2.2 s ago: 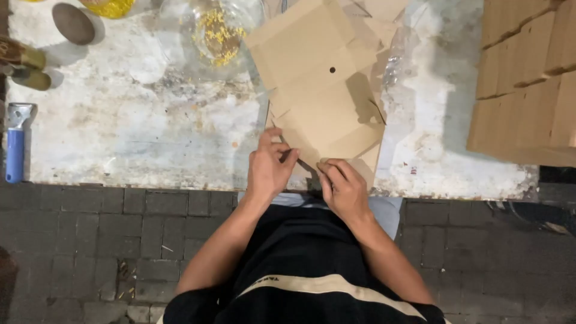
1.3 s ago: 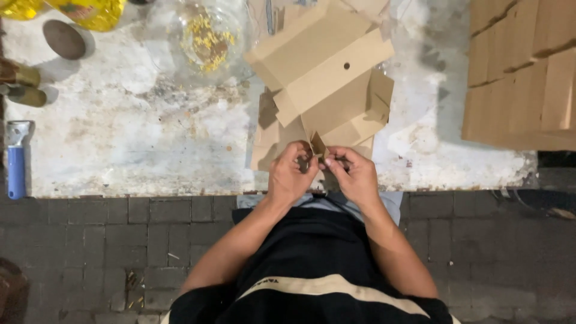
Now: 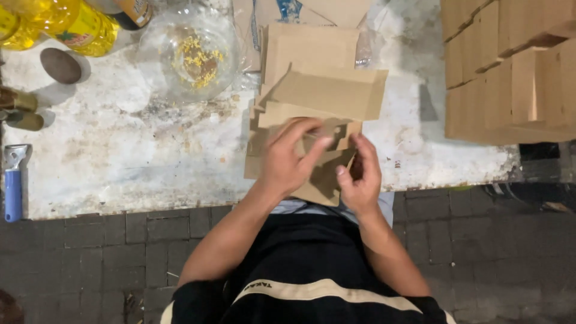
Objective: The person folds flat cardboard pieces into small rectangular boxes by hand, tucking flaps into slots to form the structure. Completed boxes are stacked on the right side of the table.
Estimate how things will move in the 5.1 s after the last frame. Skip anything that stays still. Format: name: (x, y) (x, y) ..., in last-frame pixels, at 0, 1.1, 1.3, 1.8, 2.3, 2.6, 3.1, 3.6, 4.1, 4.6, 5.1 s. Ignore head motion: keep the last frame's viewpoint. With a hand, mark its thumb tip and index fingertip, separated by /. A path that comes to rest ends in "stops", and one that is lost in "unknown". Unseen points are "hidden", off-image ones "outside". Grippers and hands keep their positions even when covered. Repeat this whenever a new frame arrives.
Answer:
brown cardboard folding box: (317, 126) (294, 139) (295, 139) (300, 132) (303, 123) (304, 124) (306, 125) (304, 124) (317, 129) (317, 127) (315, 100)
left hand: (328, 137)/(322, 123) (328, 165)/(328, 157) (328, 165)/(329, 158) (322, 162)/(330, 157) (320, 177)/(318, 174) (331, 192)/(321, 179) (322, 186)/(317, 176) (327, 188)/(317, 175) (321, 181)/(326, 177) (325, 176)/(324, 164) (292, 147)/(263, 124)
right hand: (338, 167)/(356, 137) (332, 158)/(335, 165) (330, 160)/(330, 162) (318, 163)/(328, 149) (324, 173)/(335, 151) (330, 177)/(335, 168) (333, 182)/(341, 170) (328, 184)/(336, 174) (324, 186)/(332, 191) (334, 185)/(340, 187) (353, 153)/(358, 148)

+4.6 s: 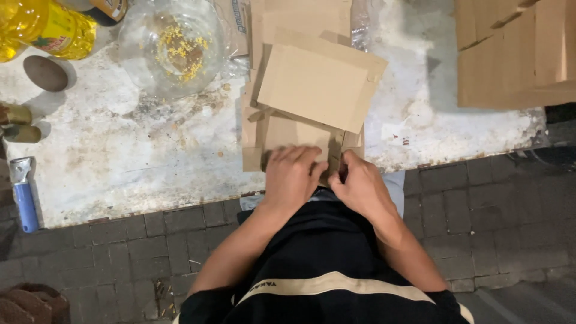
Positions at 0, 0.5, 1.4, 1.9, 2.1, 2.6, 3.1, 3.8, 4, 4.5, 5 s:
brown cardboard folding box: (312, 110) (306, 82) (364, 146) (364, 141) (377, 146) (357, 156) (356, 153) (324, 146) (329, 137) (329, 139) (303, 132)
left hand: (325, 163)/(322, 150) (286, 136)/(252, 114) (294, 210)/(321, 177) (303, 171)/(309, 169) (305, 165)/(308, 163) (325, 164)/(326, 168) (323, 171)/(328, 164) (273, 132)/(279, 116) (275, 133)/(268, 104) (292, 121)/(284, 118) (365, 178)/(337, 153)
right hand: (336, 171)/(343, 172) (353, 135)/(358, 129) (354, 149)/(357, 148) (350, 150)/(358, 149) (352, 151)/(359, 146) (336, 157)/(336, 137) (337, 156)/(326, 124) (352, 137)/(380, 85) (396, 128)/(380, 88) (363, 135)/(371, 116) (350, 169)/(356, 153)

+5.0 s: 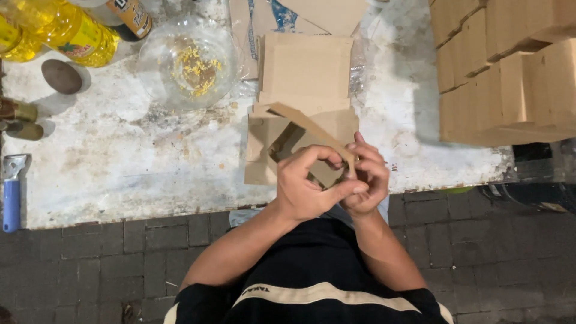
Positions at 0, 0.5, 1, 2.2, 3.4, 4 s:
brown cardboard folding box: (311, 144) (301, 142) (293, 138) (310, 141) (324, 133) (319, 128)
left hand: (366, 186)/(341, 163) (316, 168)/(315, 165) (322, 171)/(320, 171) (317, 163)/(322, 156) (330, 169)/(330, 170) (323, 170)/(332, 164)
right hand: (351, 180)/(355, 167) (334, 169)/(338, 167) (330, 173)/(337, 170) (342, 160)/(358, 150) (345, 168)/(330, 169) (333, 162)/(334, 156)

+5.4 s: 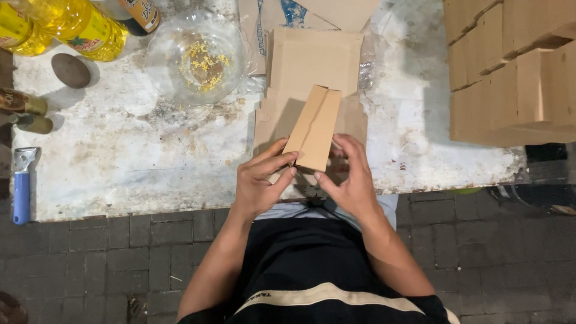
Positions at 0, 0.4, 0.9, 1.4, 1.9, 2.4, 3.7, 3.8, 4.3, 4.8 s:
brown cardboard folding box: (313, 129) (317, 126) (320, 130) (512, 138) outside outside hidden hidden hidden hidden
brown cardboard folding box: (304, 95) (304, 95) (304, 95) (304, 95) (304, 95) (304, 95) (312, 95) (304, 89) (307, 105) (284, 101)
left hand: (294, 168)/(295, 154) (303, 166)/(302, 154) (313, 164)/(319, 160) (409, 262)/(419, 251) outside (332, 200)/(341, 173) (351, 196)/(351, 190) (349, 189)/(348, 182) (325, 156)/(326, 157) (329, 163)/(324, 152)
right hand: (316, 174)/(336, 137) (321, 167)/(331, 146) (319, 178)/(338, 147) (499, 190)/(538, 155) outside (401, 159)/(403, 153) (366, 142)/(367, 138) (365, 139)/(368, 135) (335, 161)/(344, 149) (336, 162)/(344, 157)

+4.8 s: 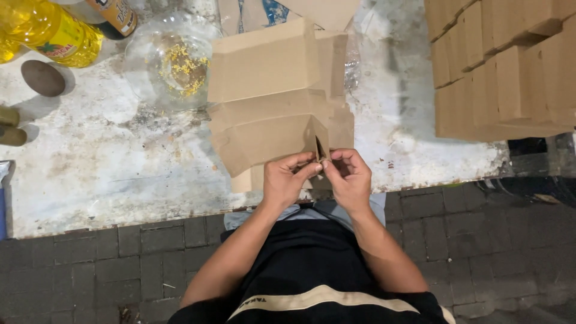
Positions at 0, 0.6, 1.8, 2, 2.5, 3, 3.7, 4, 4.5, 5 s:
brown cardboard folding box: (270, 103) (286, 116) (304, 88) (303, 91) (321, 96) (323, 121) (291, 127) (292, 129) (282, 140) (284, 136)
left hand: (319, 164)/(313, 153) (305, 159)/(310, 150) (306, 166)/(297, 161) (305, 160)/(297, 156) (313, 166)/(307, 164) (269, 166)/(267, 160) (323, 136)/(323, 130) (317, 149)/(317, 146) (317, 164)/(322, 160) (314, 165)/(321, 161)
right hand: (325, 163)/(333, 158) (345, 148)/(348, 149) (315, 166)/(314, 160) (315, 165)/(313, 155) (314, 172)/(302, 156) (367, 159)/(371, 140) (320, 166)/(338, 154) (337, 151)/(336, 162) (322, 154)/(325, 165) (317, 162)/(325, 152)

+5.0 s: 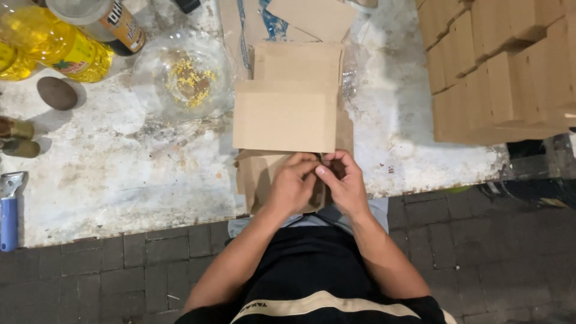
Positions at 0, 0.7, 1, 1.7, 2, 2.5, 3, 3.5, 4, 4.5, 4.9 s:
brown cardboard folding box: (284, 142) (310, 125) (346, 158) (361, 181) (364, 181) (364, 163) (342, 149) (340, 148) (338, 150) (337, 151) (327, 155)
left hand: (314, 170)/(321, 166) (297, 168)/(271, 147) (319, 178)/(321, 164) (323, 171)/(320, 166) (330, 172)/(329, 167) (329, 179)/(343, 162) (298, 160)/(298, 145) (292, 134)/(295, 120) (291, 169)/(271, 156) (282, 183)/(282, 177) (268, 180)/(264, 187)
right hand: (317, 168)/(325, 158) (357, 159)/(368, 162) (334, 171)/(342, 154) (332, 168)/(344, 159) (338, 163)/(350, 155) (350, 164)/(361, 157) (370, 146)/(384, 148) (381, 144)/(389, 132) (381, 147)/(385, 129) (380, 152)/(382, 134) (366, 157)/(365, 143)

